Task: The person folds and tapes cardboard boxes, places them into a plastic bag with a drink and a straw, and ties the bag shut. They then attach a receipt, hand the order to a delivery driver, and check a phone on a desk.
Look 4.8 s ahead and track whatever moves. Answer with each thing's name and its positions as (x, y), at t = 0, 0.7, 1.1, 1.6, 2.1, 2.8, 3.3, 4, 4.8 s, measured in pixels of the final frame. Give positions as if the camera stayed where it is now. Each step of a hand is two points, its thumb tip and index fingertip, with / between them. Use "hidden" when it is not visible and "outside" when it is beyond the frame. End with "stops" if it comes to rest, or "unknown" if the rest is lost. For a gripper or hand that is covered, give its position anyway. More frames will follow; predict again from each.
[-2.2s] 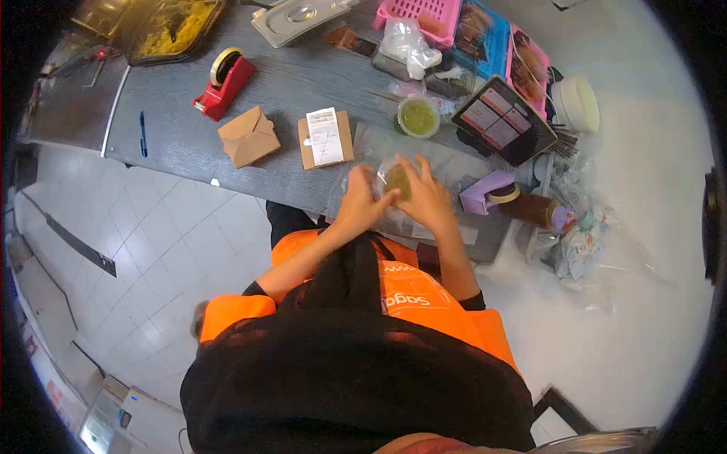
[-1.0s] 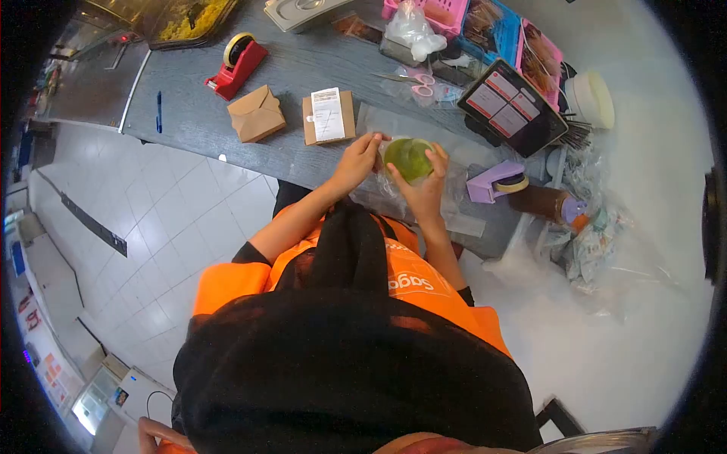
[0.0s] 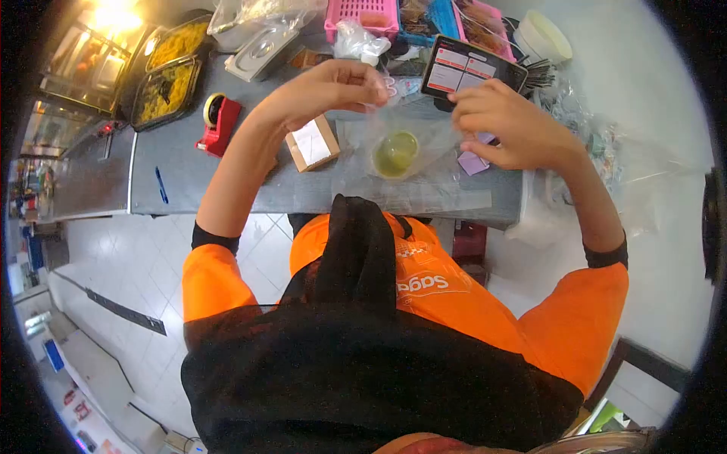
cup of green drink: (396, 153) (408, 143) (408, 143) (408, 143) (408, 143) (408, 143) (328, 64) (259, 79) (267, 87)
small clear plastic drink bag: (403, 142) (399, 145) (401, 155) (395, 153) (393, 164) (391, 158) (339, 79) (260, 82) (263, 85)
large clear plastic bag: (415, 182) (415, 182) (415, 182) (415, 182) (415, 182) (415, 182) (415, 182) (415, 182) (392, 162)
left hand: (383, 96)/(386, 97) (404, 109)/(400, 85) (425, 108)/(431, 94) (407, 114)/(420, 95) (362, 66)/(363, 66) (388, 77)/(375, 94) (300, 2)/(291, 12) (231, 45)/(223, 45) (227, 52)/(214, 38)
right hand: (474, 146)/(478, 135) (446, 114)/(446, 103) (430, 118)/(424, 114) (429, 138)/(426, 120) (420, 182)/(423, 178) (422, 178)/(426, 177) (344, 31)/(354, 46) (317, 61)/(321, 56) (445, 176)/(458, 167)

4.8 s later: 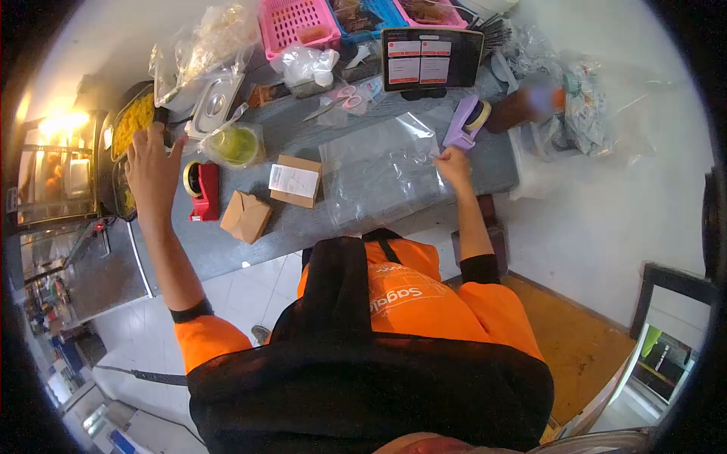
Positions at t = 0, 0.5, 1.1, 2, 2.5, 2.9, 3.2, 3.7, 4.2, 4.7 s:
large clear plastic bag: (381, 170) (412, 173) (430, 130) (389, 139) (387, 156) (382, 156) (380, 160) (373, 154) (362, 147) (341, 164)
black drinking straws: hidden hidden hidden hidden hidden outside (504, 13) outside (352, 149) (349, 159)
left hand: (182, 137)/(163, 128) (409, 179)/(404, 184) (325, 134)/(316, 139) (361, 137)/(347, 125) (363, 135)/(361, 147) (355, 134)/(354, 144) (358, 143)/(354, 154) (345, 141)/(344, 156) (338, 152)/(345, 152) (277, 169)/(285, 166)
right hand: (435, 164)/(445, 151) (439, 184)/(440, 176) (523, 145)/(528, 135) (503, 36)/(514, 32) (513, 14)/(517, 11) outside (522, 4)/outside outside (381, 170)/(371, 160) (382, 158)/(378, 156)

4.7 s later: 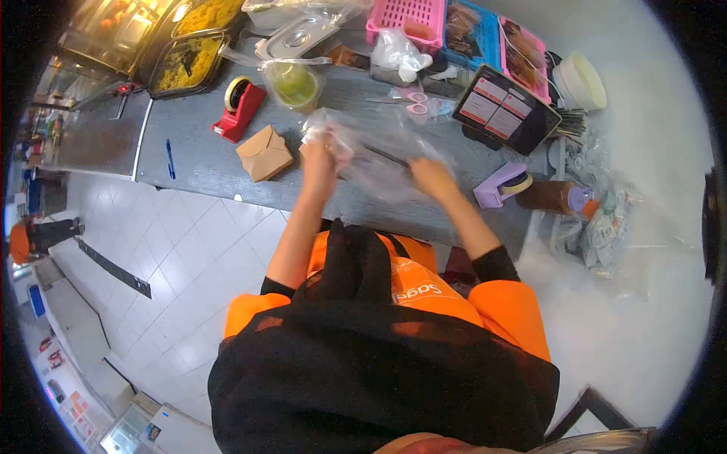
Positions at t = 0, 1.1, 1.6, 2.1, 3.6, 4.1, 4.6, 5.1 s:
large clear plastic bag: (377, 157) (390, 210) (385, 197) (372, 194) (412, 205) (482, 183) (417, 199) (421, 186)
plain brown cardboard box: (265, 154) (322, 158) (417, 204) (406, 187) hidden hidden (428, 185) (441, 189)
brown cardboard box with white receipt: (330, 147) (330, 147) (330, 147) (330, 147) (410, 210) (409, 196) (408, 185) (426, 196)
black drinking straws: (387, 157) hidden (377, 180) hidden hidden hidden hidden hidden
left hand: (325, 128)/(332, 129) (340, 197)/(352, 204) (325, 173)/(336, 173) (312, 185)/(317, 170) (333, 200)/(333, 182) (442, 218)/(434, 185) (420, 229)/(452, 163) (417, 187)/(429, 171)
right hand: (417, 172)/(414, 168) (322, 176)/(308, 112) (417, 229)/(408, 193) (402, 211)/(393, 170) (482, 248)/(481, 205) (456, 243)/(474, 181) (396, 206)/(402, 186) (397, 191)/(415, 165)

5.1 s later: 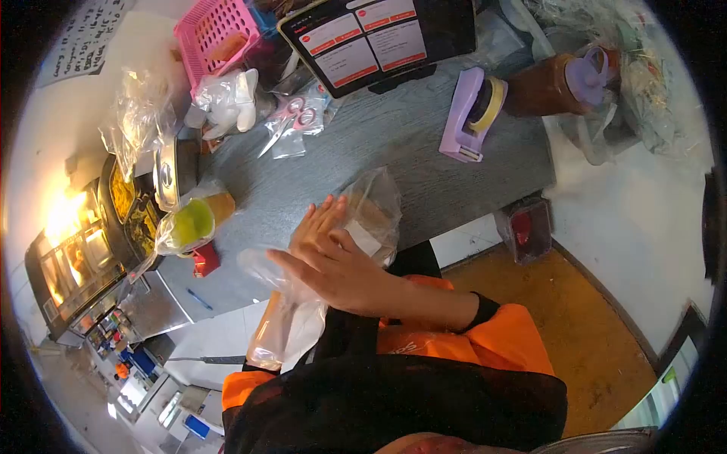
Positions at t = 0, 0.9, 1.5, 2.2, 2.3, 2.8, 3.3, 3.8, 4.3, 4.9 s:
cup of green drink: (191, 222) (191, 222) (191, 222) (191, 222) (191, 222) (191, 222) (191, 222) (191, 222) (181, 239) (237, 255)
small clear plastic drink bag: (193, 221) (193, 221) (193, 221) (183, 227) (181, 230) (183, 230) (182, 230) (172, 245) (174, 242) (242, 247)
large clear plastic bag: (335, 250) (236, 334) (213, 326) (208, 299) (208, 297) (201, 302) (204, 299) (203, 299) (214, 306) (195, 300)
plain brown cardboard box: (377, 210) (283, 317) (230, 318) hidden hidden hidden hidden hidden hidden hidden
brown cardboard box with white receipt: (362, 236) (220, 339) (228, 331) (222, 303) (222, 303) (215, 311) (218, 310) (216, 310) (212, 303) (221, 306)
left hand: (340, 242)/(343, 209) (133, 323)/(167, 279) (204, 332)/(211, 326) (207, 302)/(217, 293) (209, 302)/(218, 291) (201, 308)/(211, 298) (204, 306)/(214, 292) (203, 305)/(211, 294) (215, 316)/(213, 296) (204, 296)/(211, 281)
right hand: (306, 289)/(292, 262) (313, 327)/(309, 384) (162, 249)/(154, 231) (135, 245)/(138, 238) (131, 250)/(135, 242) (128, 240)/(137, 241) (128, 241)/(137, 241) (128, 276)/(123, 261) (124, 262)/(119, 253) (201, 322)/(171, 282)

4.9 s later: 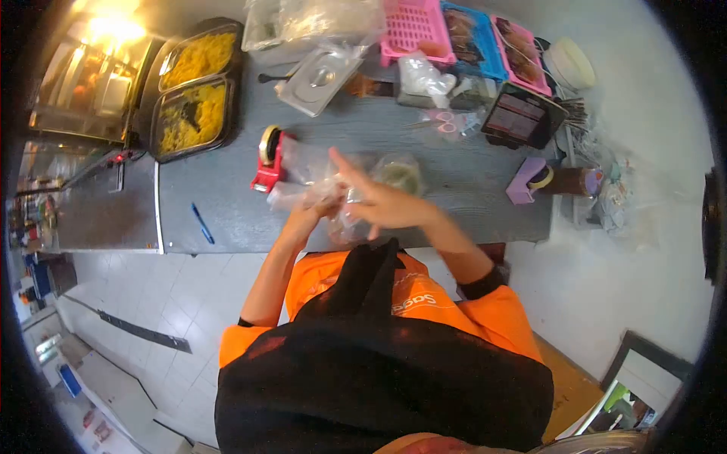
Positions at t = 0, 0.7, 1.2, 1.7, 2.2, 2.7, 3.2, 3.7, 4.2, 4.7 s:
small clear plastic drink bag: (396, 176) (391, 185) (393, 180) (376, 184) (411, 176) (404, 180) (403, 183) (403, 184) (403, 185) (406, 178)
large clear plastic bag: (329, 193) (339, 176) (333, 181) (324, 185) (331, 184) (335, 191) (340, 189) (339, 194) (340, 200) (348, 185)
brown cardboard box with white receipt: (346, 216) (345, 181) (344, 182) (346, 187) (344, 186) (335, 209) stops
left hand: (337, 195)/(341, 188) (333, 178)/(339, 189) (327, 176)/(337, 180) (325, 174)/(338, 177) (338, 185)/(341, 190) (344, 185)/(348, 189) (344, 195)/(343, 189) (343, 207)/(338, 192) (338, 205)/(344, 185) (329, 190)/(335, 176)
right hand: (353, 213)/(340, 154) (462, 83)/(462, 80) (485, 66)/(486, 67) (382, 179)/(383, 175) (371, 187)/(377, 188) (377, 218)/(384, 217) (366, 225)/(369, 224) (353, 220)/(351, 219) (341, 209)/(352, 200) (348, 200)/(350, 190)

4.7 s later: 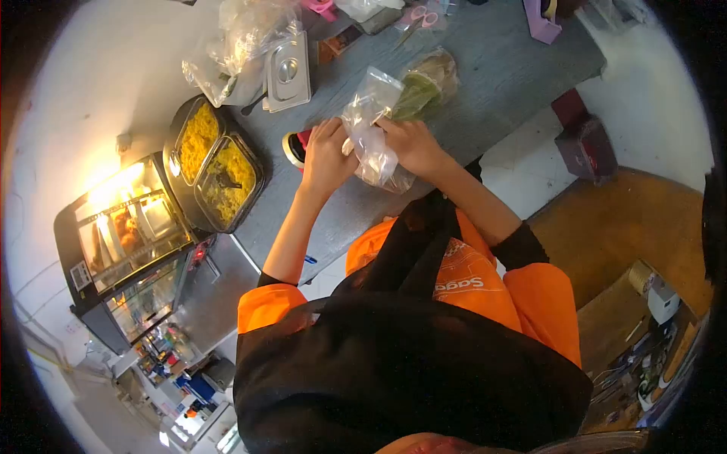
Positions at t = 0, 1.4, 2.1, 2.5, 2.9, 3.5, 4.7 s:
small clear plastic drink bag: (425, 86) (413, 91) stops
large clear plastic bag: (373, 131) (352, 135) (350, 132) (352, 134) (363, 134) (363, 134) hidden
left hand: (358, 148)/(353, 132) (362, 158)/(339, 148) (367, 156)/(345, 148) (363, 153)/(344, 149) (362, 153)/(347, 152) (493, 8)/outside (608, 138)/(599, 128)
right hand: (382, 143)/(378, 133) (379, 155)/(375, 147) (378, 153)/(373, 149) (379, 165)/(380, 158) (564, 26)/(569, 26) (542, 44)/(534, 49) unknown

